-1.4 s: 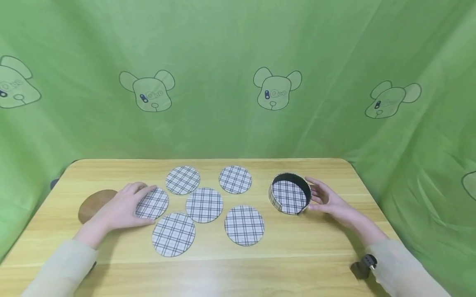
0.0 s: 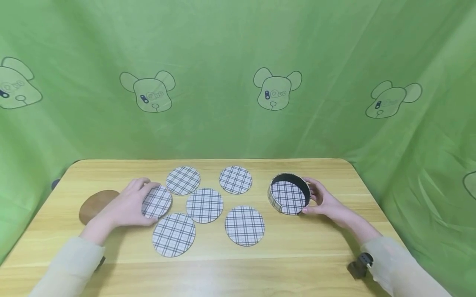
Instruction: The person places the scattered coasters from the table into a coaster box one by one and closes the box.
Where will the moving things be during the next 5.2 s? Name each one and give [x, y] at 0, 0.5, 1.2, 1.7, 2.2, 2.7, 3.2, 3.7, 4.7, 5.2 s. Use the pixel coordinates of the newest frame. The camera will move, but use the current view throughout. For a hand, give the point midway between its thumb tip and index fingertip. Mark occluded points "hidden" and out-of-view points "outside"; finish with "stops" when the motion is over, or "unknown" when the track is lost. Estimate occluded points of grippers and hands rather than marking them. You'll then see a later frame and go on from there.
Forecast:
round plaid coaster: [157, 202] [164, 195] [190, 188] [211, 187] [229, 189] [252, 189] [270, 191] [286, 190] [295, 194] [295, 198]
left hand: [171, 200] [179, 193] [204, 187] [224, 185] [242, 186] [264, 188] [281, 189] [296, 187] [303, 195] [303, 196]

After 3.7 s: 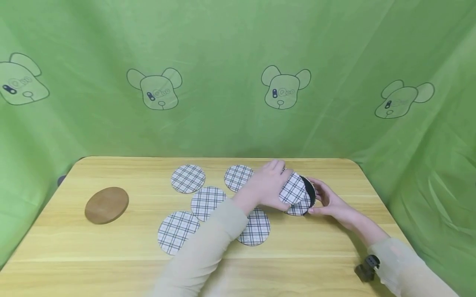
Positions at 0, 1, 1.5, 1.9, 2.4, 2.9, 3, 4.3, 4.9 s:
round plaid coaster: [292, 190] [301, 195] [301, 199] [300, 199] [298, 199] [294, 198] stops
left hand: [302, 187] [309, 195] [309, 197] [308, 196] [307, 196] [300, 194] [299, 193] [247, 176] [226, 173]

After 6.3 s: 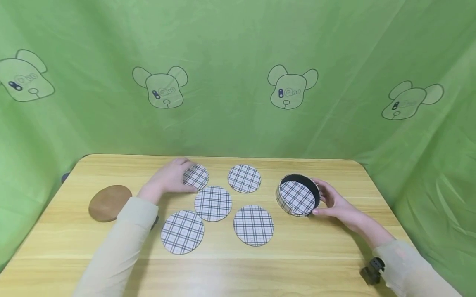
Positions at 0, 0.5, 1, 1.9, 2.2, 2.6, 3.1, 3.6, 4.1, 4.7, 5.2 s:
round plaid coaster: [194, 177] [194, 177] [193, 177] [194, 176] [197, 176] [204, 177] [216, 179] [228, 181] [241, 183] [262, 186] [277, 190]
left hand: [209, 175] [208, 177] [207, 176] [207, 175] [210, 175] [217, 175] [229, 177] [240, 179] [253, 180] [275, 184] [287, 189]

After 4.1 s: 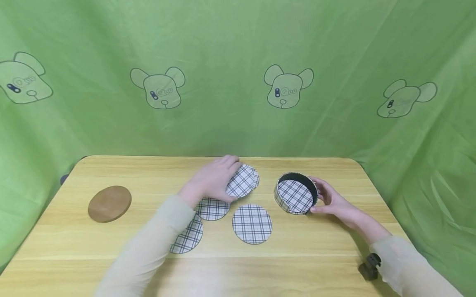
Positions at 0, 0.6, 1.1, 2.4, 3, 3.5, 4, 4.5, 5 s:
round plaid coaster: [239, 182] [260, 185] [274, 189] [301, 191] [303, 192] [302, 195] stops
left hand: [252, 179] [272, 183] [285, 187] [310, 189] stops

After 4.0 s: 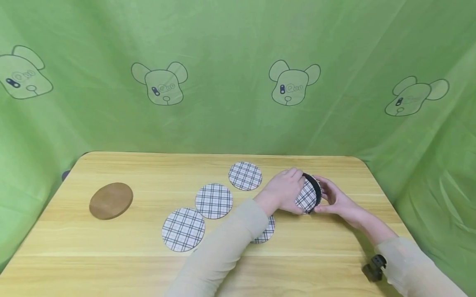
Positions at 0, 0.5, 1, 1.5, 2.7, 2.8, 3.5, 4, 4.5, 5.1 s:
left hand: [314, 193] [315, 192] [315, 192] [312, 191] [277, 176] [275, 175] [266, 173] [262, 175] stops

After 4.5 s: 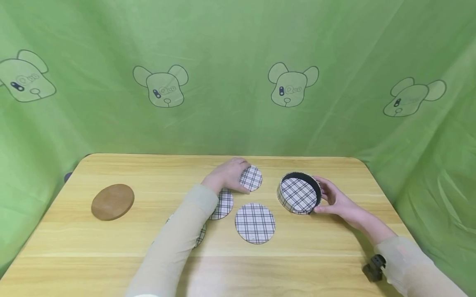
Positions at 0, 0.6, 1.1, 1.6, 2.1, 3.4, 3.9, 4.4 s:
round plaid coaster: [249, 177] [249, 178] [252, 177] [258, 176] [270, 177] [300, 189] [303, 190] [306, 192]
left hand: [261, 176] [261, 177] [264, 175] [270, 175] [280, 175] [309, 187] [313, 188] [316, 190]

